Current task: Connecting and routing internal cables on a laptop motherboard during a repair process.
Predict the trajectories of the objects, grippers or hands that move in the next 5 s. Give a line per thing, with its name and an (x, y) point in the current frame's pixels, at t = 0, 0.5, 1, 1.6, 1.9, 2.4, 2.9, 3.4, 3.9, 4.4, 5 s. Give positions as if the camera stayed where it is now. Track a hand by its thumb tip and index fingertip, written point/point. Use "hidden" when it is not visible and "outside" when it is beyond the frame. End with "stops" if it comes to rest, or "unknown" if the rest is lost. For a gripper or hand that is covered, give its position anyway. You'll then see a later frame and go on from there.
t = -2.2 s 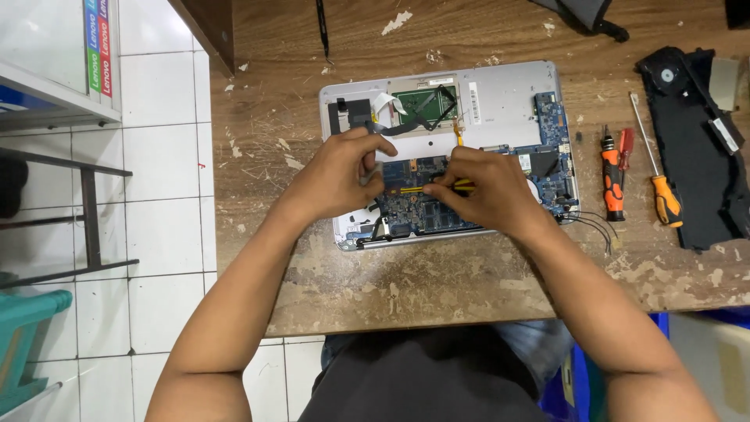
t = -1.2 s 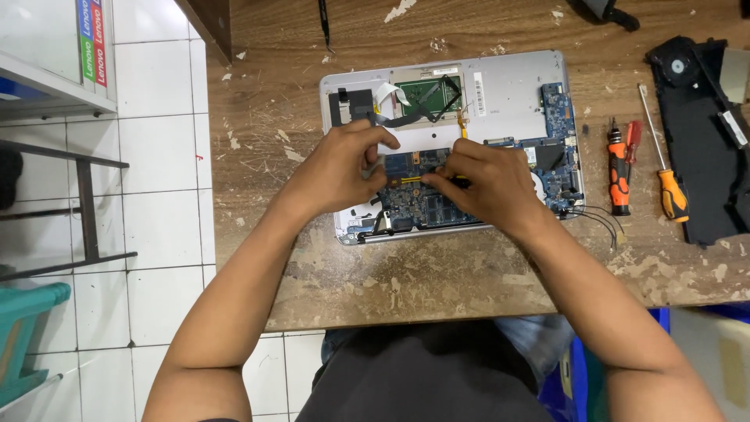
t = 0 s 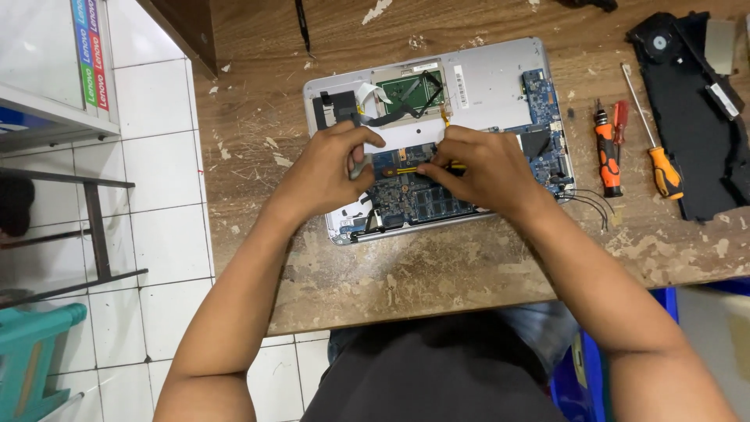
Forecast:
yellow and black toothbrush: (424, 169) (426, 175) (451, 145) (465, 128) (452, 149) (429, 169) (423, 173) (426, 171) (428, 170) (420, 168) (425, 173)
left hand: (364, 170)/(380, 149) (371, 169)/(381, 147) (381, 173)/(380, 147) (386, 170)/(381, 142) (376, 163)/(382, 141) (373, 155)/(381, 141) (375, 157)/(381, 144) (377, 159)/(383, 146) (377, 174)/(383, 154) (384, 180)/(377, 170) (372, 181)/(371, 175)
right hand: (425, 167)/(439, 171) (429, 174)/(440, 176) (448, 141)/(465, 147) (463, 119)/(483, 127) (449, 145)/(464, 144) (428, 169)/(438, 168) (421, 173)/(432, 175) (428, 175)/(436, 174) (427, 173)/(442, 177) (416, 167)/(431, 170) (427, 173)/(441, 177)

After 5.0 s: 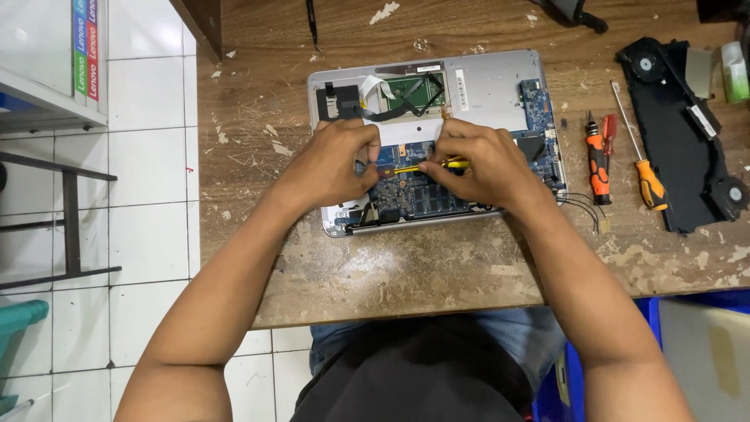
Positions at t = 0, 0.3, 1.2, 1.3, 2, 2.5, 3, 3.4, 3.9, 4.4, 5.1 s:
yellow and black toothbrush: (424, 168) (423, 165) (430, 160) (428, 161) (418, 166) (415, 173) (423, 181) (422, 184) (412, 197) stops
left hand: (371, 173)/(370, 167) (366, 173)/(369, 167) (367, 171)/(374, 162) (364, 174)/(374, 161) (355, 173)/(370, 162) (360, 174)/(371, 161) (363, 171)/(371, 159) stops
right hand: (426, 168)/(440, 173) (423, 165)/(437, 169) (427, 160)/(442, 160) (427, 159)/(441, 161) (416, 163)/(434, 169) (416, 171)/(433, 176) (423, 181)/(438, 181) (423, 189)/(437, 191) (414, 204)/(423, 207) (406, 198)/(417, 202) (413, 201)/(423, 207)

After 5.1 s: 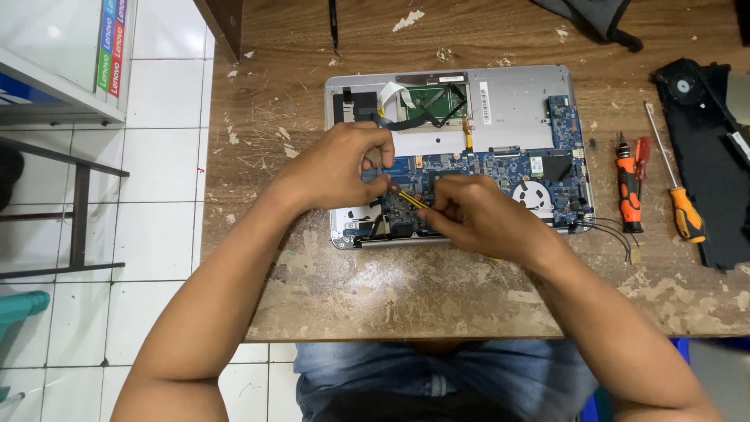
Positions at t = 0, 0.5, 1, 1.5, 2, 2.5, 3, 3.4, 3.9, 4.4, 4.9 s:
yellow and black toothbrush: (428, 210) (430, 210) (443, 174) (439, 176) (438, 177) (433, 178) (426, 180) (407, 181) (407, 182) (445, 175) (434, 178)
left hand: (379, 183)/(381, 171) (382, 182)/(381, 169) (382, 182)/(380, 171) (389, 182)/(387, 175) (392, 182)/(387, 171) (394, 182)/(390, 169) (399, 168)/(388, 169) (402, 149)/(383, 165) (402, 149)/(379, 168) (402, 152)/(381, 169) (405, 156)/(383, 169)
right hand: (427, 216)/(438, 223) (436, 213)/(443, 220) (444, 175)/(446, 172) (440, 176)/(438, 175) (440, 176)/(440, 179) (435, 177)/(438, 181) (428, 177)/(431, 181) (409, 180)/(412, 185) (407, 179)/(411, 186) (447, 176)/(447, 175) (434, 176)/(436, 178)

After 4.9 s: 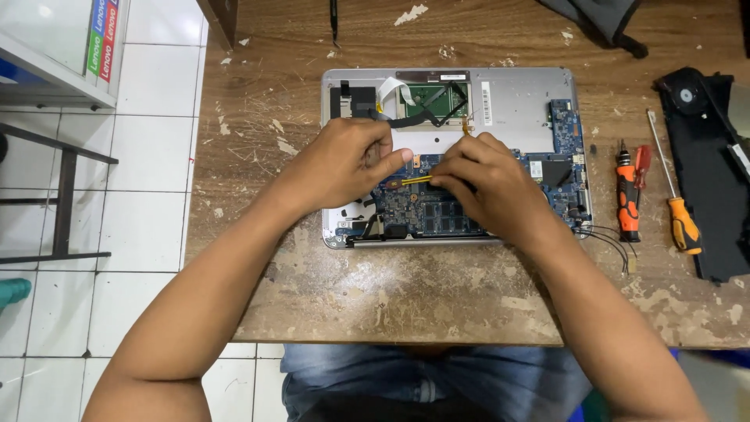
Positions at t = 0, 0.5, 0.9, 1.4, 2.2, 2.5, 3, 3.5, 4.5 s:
yellow and black toothbrush: (432, 178) (431, 175) (440, 170) (447, 178) (447, 182) (437, 171) (457, 176) (458, 186) (462, 197)
left hand: (404, 155)/(381, 166) (405, 157)/(382, 166) (402, 158)/(382, 165) (397, 165)/(383, 165) (397, 163)/(383, 162) (399, 165)/(385, 163) (390, 166)/(383, 164) (408, 160)/(386, 166) (390, 176)/(393, 154)
right hand: (433, 177)/(435, 178) (432, 173)/(433, 177) (439, 168)/(439, 167) (446, 179)/(443, 178) (441, 184)/(441, 184) (437, 169)/(440, 173) (459, 179)/(463, 178) (461, 190)/(469, 189) (464, 202)/(472, 202)

